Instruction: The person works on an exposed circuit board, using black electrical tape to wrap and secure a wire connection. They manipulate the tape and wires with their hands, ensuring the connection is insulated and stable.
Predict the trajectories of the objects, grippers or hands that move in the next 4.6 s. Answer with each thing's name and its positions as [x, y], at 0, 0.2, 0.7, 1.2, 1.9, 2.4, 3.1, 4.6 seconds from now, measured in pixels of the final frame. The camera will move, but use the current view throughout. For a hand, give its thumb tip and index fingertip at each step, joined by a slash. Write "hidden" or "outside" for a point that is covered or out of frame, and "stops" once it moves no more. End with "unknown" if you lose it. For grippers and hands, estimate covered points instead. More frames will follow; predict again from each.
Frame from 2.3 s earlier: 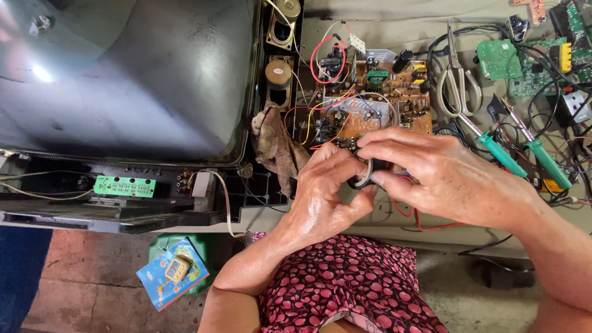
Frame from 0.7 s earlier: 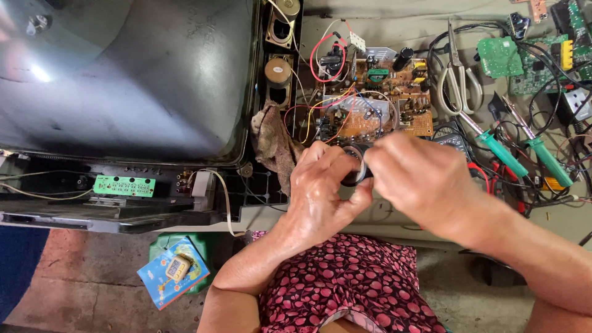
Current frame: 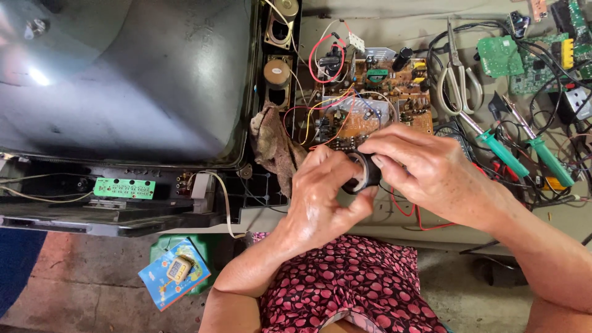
black electrical tape roll: [362, 172] [361, 169] [357, 163] [360, 162] [367, 172] [364, 160] [376, 207] [421, 150]
left hand: [367, 187]/[361, 179] [362, 184]/[354, 185] [370, 175]/[358, 168] [365, 180]/[361, 171] [362, 190]/[362, 183] [364, 175]/[362, 171] [367, 227]/[371, 223] [321, 150]/[323, 143]
right hand: [380, 153]/[363, 145] [386, 166]/[370, 150] [378, 159]/[377, 164] [385, 157]/[385, 161] [397, 169]/[396, 170] [382, 163]/[388, 157] [407, 179]/[404, 181] [409, 164]/[420, 159]

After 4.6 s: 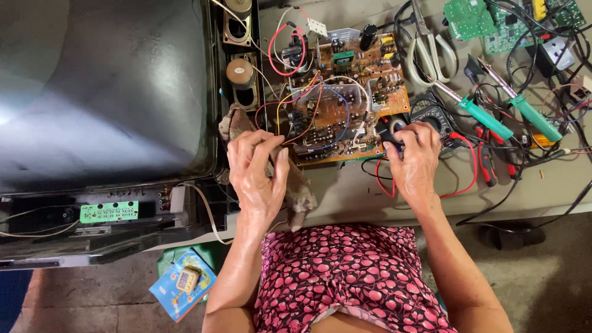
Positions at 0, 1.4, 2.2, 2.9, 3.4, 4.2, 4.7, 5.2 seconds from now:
black electrical tape roll: [396, 129] [408, 138] [396, 126] stops
blue wire: [348, 113] [348, 113] [348, 113] [345, 95] [348, 93] [358, 102] [360, 102] [364, 102]
left hand: [283, 147]/[284, 140] [285, 148]/[284, 128] [287, 145]/[280, 127] [311, 147]/[308, 134] [317, 144]/[319, 145] [329, 147]/[325, 134] [334, 142]/[333, 141] [337, 142]/[333, 135]
right hand: [387, 145]/[397, 138] [400, 133]/[407, 129] [397, 126]/[420, 103] [324, 139]/[322, 137] [332, 135]/[329, 138] [342, 136]/[337, 133] stops

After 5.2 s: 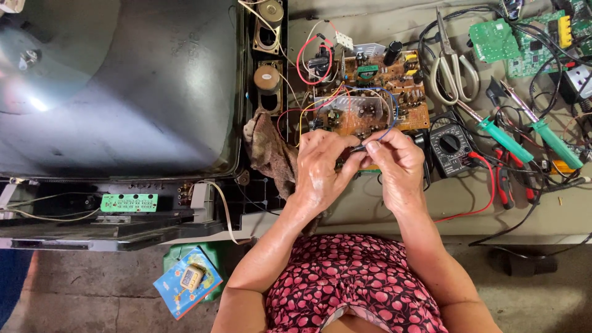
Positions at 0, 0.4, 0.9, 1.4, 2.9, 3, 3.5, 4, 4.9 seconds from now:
left hand: [362, 151]/[359, 145] [363, 151]/[361, 145] [366, 152]/[363, 142] [363, 153]/[358, 146] [358, 152]/[358, 163] [358, 153]/[357, 161] [357, 152]/[360, 153] stops

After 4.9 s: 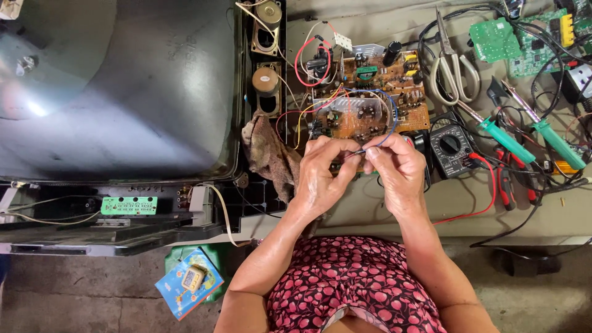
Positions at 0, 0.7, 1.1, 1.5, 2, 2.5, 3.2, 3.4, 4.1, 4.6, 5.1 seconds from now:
left hand: [356, 156]/[359, 151] [354, 152]/[356, 160] [358, 154]/[359, 162] [360, 153]/[360, 161] [358, 157]/[360, 164] [356, 159]/[358, 165] [356, 159]/[358, 166] [356, 159]/[357, 167] [359, 161]/[361, 160] stops

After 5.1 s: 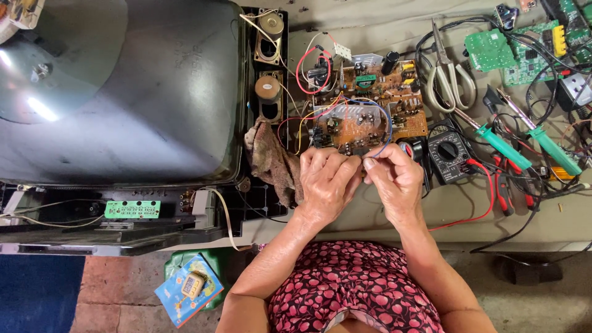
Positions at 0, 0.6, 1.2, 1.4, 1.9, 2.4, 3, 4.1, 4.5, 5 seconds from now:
left hand: [359, 160]/[359, 164] [355, 162]/[359, 168] [355, 163]/[360, 170] [356, 164]/[360, 170] [360, 267]/[384, 254] [352, 319]/[361, 325] [358, 200]/[365, 190] [362, 161]/[362, 163] stops

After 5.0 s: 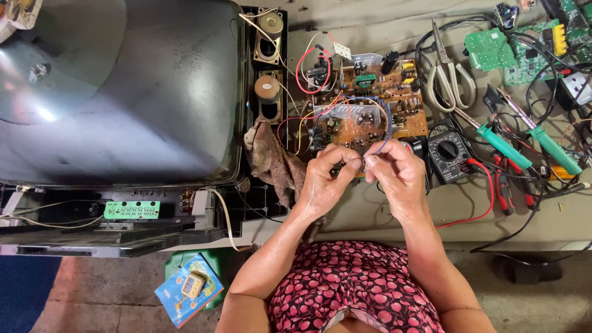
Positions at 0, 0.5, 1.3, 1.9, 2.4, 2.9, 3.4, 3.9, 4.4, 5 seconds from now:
left hand: [358, 162]/[361, 166] [357, 161]/[359, 166] [356, 163]/[358, 170] [361, 162]/[359, 163] [356, 163]/[357, 164] [357, 162]/[359, 173] [356, 163]/[357, 170] [359, 167]/[362, 173] [359, 165]/[361, 172] [369, 157]/[373, 161]

